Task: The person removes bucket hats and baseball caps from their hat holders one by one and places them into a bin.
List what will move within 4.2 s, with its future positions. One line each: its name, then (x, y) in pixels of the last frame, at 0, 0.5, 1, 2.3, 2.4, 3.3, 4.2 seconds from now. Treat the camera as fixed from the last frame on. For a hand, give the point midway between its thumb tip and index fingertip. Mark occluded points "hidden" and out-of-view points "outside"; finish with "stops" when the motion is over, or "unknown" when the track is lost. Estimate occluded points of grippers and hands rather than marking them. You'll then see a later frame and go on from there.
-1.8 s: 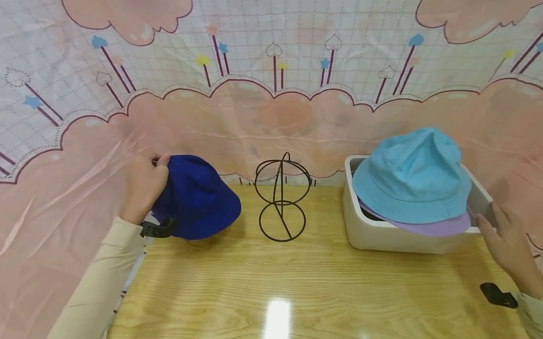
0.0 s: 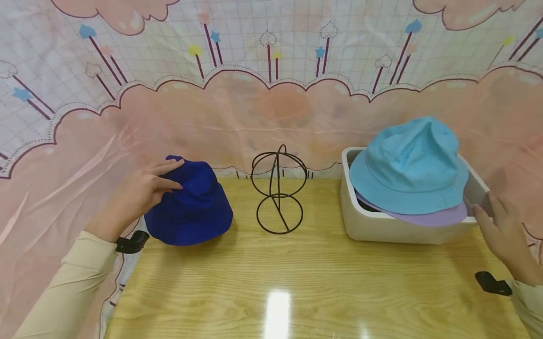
dark blue bucket hat: (189, 202) (189, 200) (183, 193) (167, 168) (167, 165) (169, 172) (137, 175)
left hand: (169, 187) (162, 177) (156, 159) (127, 132) (126, 127) (129, 132) (102, 135)

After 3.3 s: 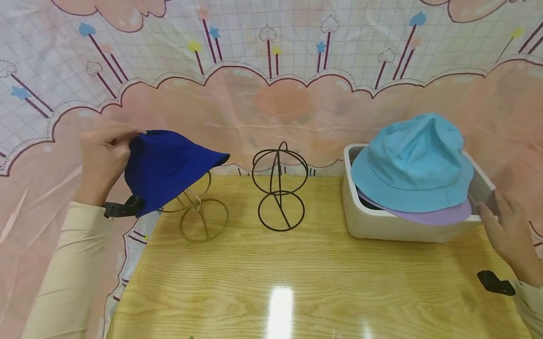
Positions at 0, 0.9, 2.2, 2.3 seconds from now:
dark blue bucket hat: (170, 169) (139, 172) (137, 151) (159, 134)
left hand: (130, 130) (104, 132) (69, 78) (91, 57)

